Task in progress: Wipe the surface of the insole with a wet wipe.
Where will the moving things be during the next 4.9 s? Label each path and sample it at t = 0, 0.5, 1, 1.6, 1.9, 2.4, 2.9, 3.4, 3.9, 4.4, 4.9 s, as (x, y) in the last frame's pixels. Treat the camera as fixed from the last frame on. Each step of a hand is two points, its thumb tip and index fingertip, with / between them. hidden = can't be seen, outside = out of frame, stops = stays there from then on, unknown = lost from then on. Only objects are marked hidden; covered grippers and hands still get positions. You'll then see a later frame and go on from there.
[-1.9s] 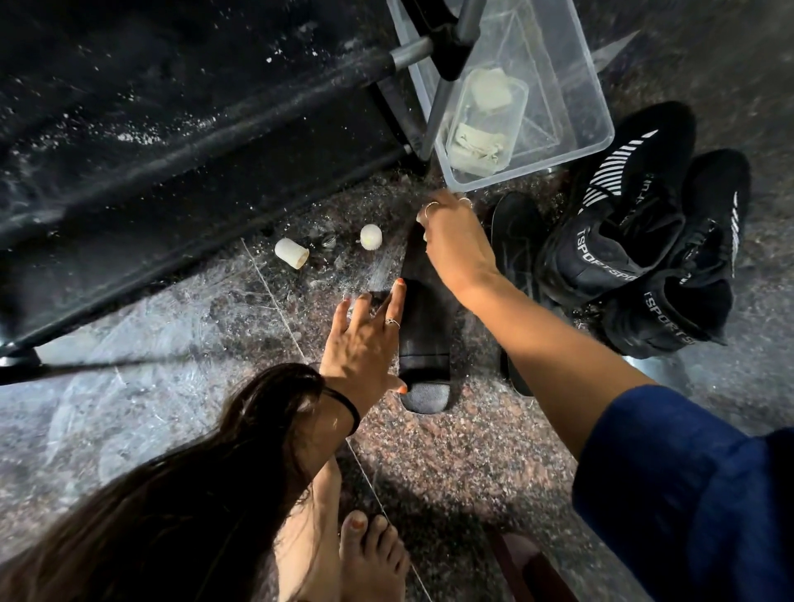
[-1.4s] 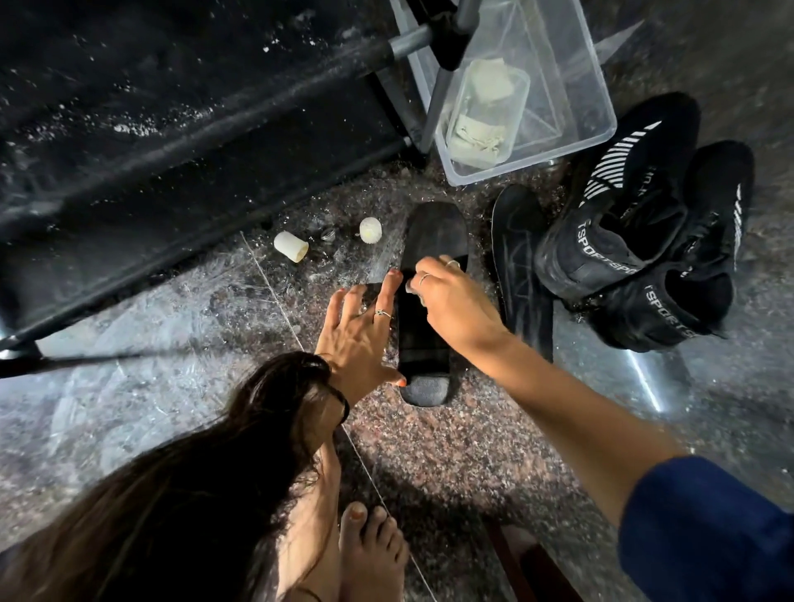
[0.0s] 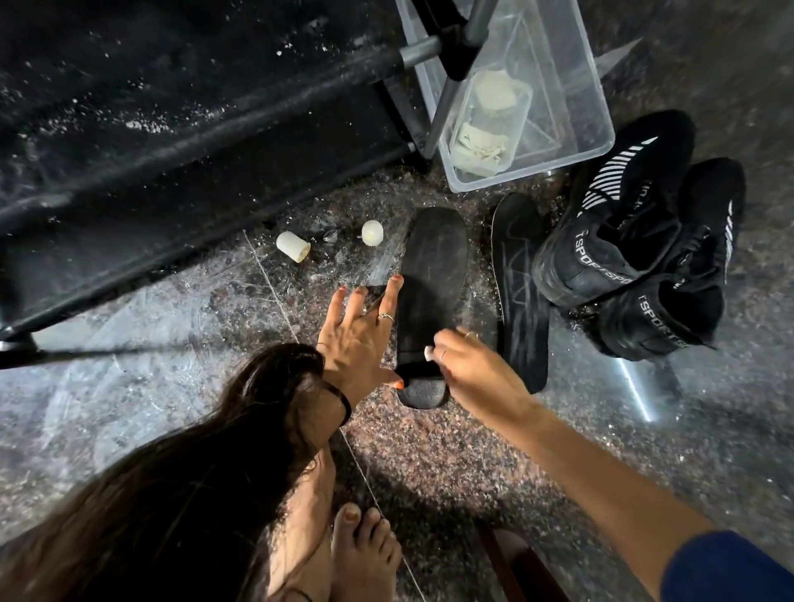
small folded white wet wipe: (431, 354) (449, 295) (432, 382) (408, 389) (433, 377) (411, 390) (436, 374) (455, 237) (429, 270) (453, 324) (514, 305)
left hand: (412, 376)/(390, 267) (418, 374)/(391, 264) (420, 374)/(395, 265) (412, 350)/(393, 269) (414, 349)/(395, 266) (413, 348)/(393, 267) (414, 348)/(394, 266) (415, 348)/(397, 269) (416, 346)/(397, 264) (415, 352)/(426, 285) (413, 351)/(424, 285)
right hand: (436, 354)/(438, 371) (465, 303)/(460, 316) (451, 419)/(433, 390) (419, 421)/(407, 395) (441, 409)/(433, 386) (426, 422)/(415, 401) (452, 394)/(436, 371) (469, 246)/(454, 243) (447, 275)/(438, 283) (464, 326)/(455, 329) (528, 329)/(510, 328)

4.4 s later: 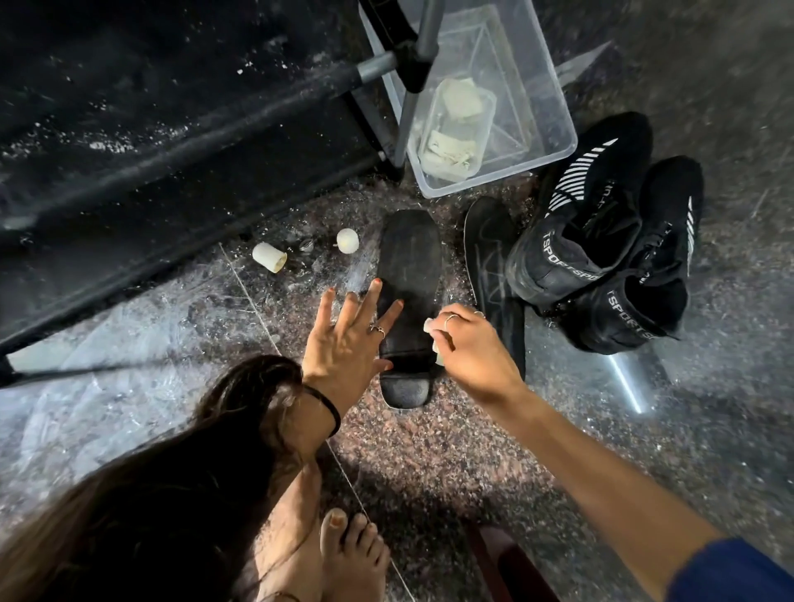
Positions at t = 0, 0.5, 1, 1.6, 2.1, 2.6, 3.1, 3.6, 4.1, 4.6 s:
small folded white wet wipe: (431, 326) (489, 305) (493, 301) (474, 310) (421, 332) (464, 286) (435, 280) (436, 267) (418, 276) (412, 276)
black insole with lines across the heel: (408, 307) (408, 307) (407, 307) (390, 307) (337, 293) stops
black insole with a pale edge: (496, 292) (496, 292) (493, 290) (478, 297) (424, 317) (440, 322) stops
left hand: (395, 356)/(402, 290) (392, 355)/(400, 290) (403, 353)/(404, 289) (424, 358)/(436, 305) (382, 363)/(373, 322) (435, 356)/(421, 284) (435, 375)/(420, 295) stops
right hand: (441, 328)/(433, 332) (504, 328)/(487, 328) (484, 307)/(487, 328) (469, 320)/(467, 337) (414, 337)/(417, 348) (472, 300)/(462, 302) (450, 285)/(440, 280) (457, 274)/(438, 275) (431, 278)/(424, 286) (425, 278)/(420, 290)

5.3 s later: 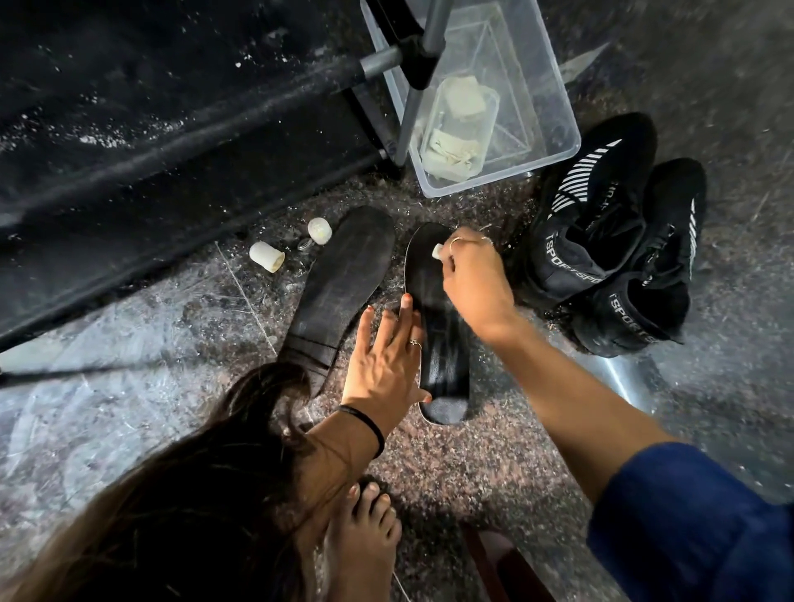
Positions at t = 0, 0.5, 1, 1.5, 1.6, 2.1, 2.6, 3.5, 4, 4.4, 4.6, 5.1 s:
small folded white wet wipe: (439, 252) (428, 259) (419, 237) (437, 311) (443, 279) (443, 356) (433, 337) (421, 301) (431, 335) (450, 334) (452, 374) (444, 320)
right hand: (456, 259)/(446, 259) (443, 263)/(431, 258) (432, 242)/(424, 244) (454, 311)/(443, 321) (461, 286)/(450, 296) (444, 363)/(450, 378) (447, 339)/(449, 356) (437, 309)/(428, 317) (446, 346)/(437, 351) (463, 343)/(456, 356) (448, 383)/(457, 404) (465, 331)/(452, 338)

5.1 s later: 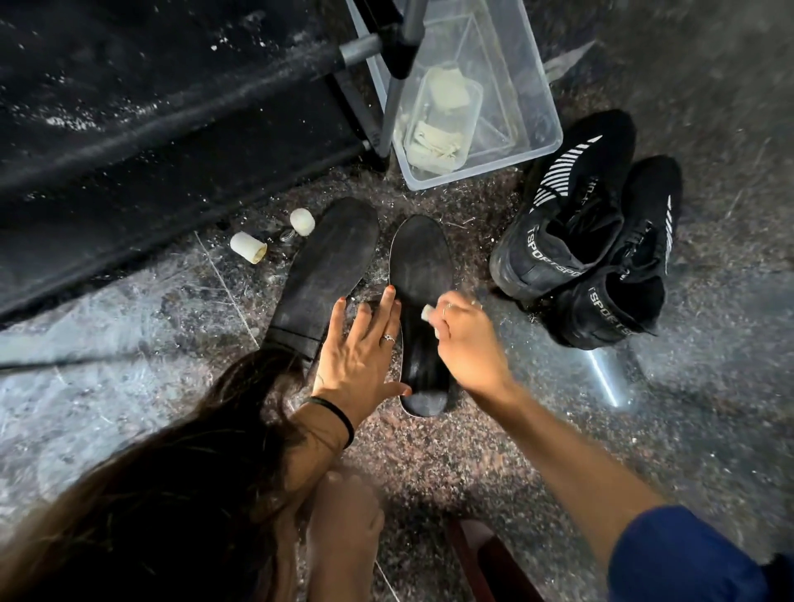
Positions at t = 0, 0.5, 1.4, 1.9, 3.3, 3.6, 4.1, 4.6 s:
small folded white wet wipe: (428, 313) (431, 271) (416, 286) (401, 288) (413, 371) (411, 371) (413, 369) (423, 351)
right hand: (449, 324)/(435, 330) (449, 279)/(440, 287) (442, 301)/(433, 309) (428, 298)/(415, 310) (412, 378)/(422, 390) (416, 379)/(417, 387) (424, 379)/(419, 383) (437, 360)/(428, 366)

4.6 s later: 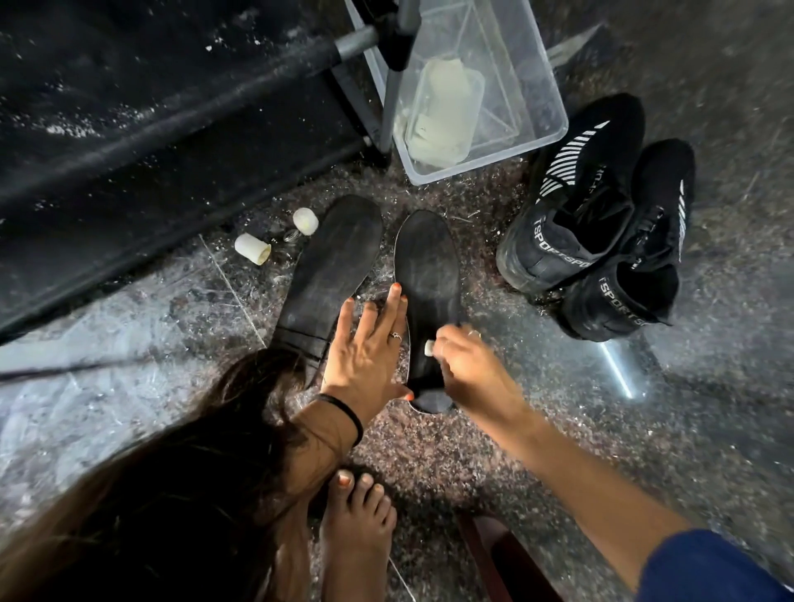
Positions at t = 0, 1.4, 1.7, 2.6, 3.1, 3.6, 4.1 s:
small folded white wet wipe: (431, 348) (444, 388) (443, 299) (426, 373) (414, 261) (402, 228) (404, 228)
right hand: (445, 356)/(436, 362) (463, 407)/(445, 397) (472, 306)/(448, 302) (420, 379)/(428, 389) (439, 273)/(416, 269) (426, 241)/(402, 229) (440, 241)/(406, 230)

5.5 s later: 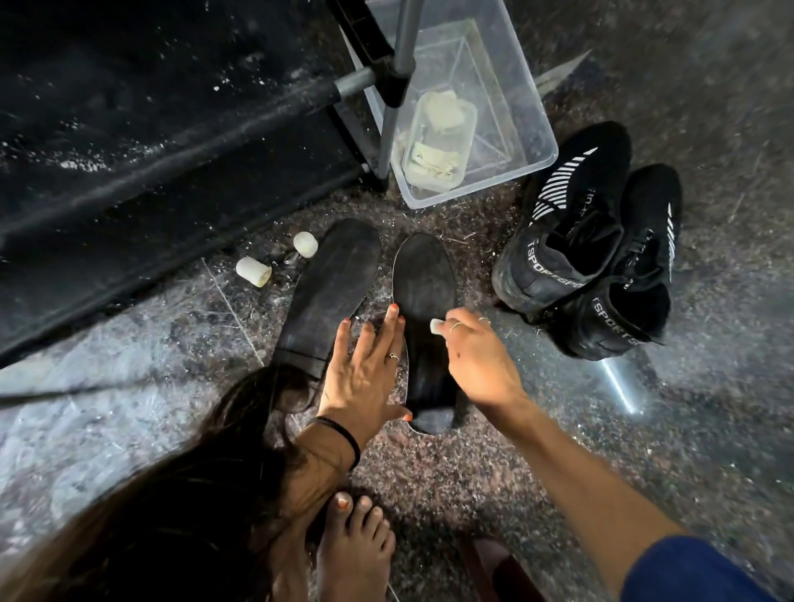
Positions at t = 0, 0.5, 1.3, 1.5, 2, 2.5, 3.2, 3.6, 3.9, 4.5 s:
small folded white wet wipe: (437, 326) (435, 362) (420, 385) (426, 408) (442, 358) (430, 415) (434, 267) (428, 257) (396, 251) (419, 250)
right hand: (457, 338)/(436, 323) (446, 376)/(429, 363) (431, 395)/(423, 391) (444, 421)/(423, 408) (448, 363)/(444, 370) (455, 444)/(429, 418) (453, 280)/(437, 270) (449, 269)/(428, 260) (421, 262)/(398, 252) (443, 276)/(417, 258)

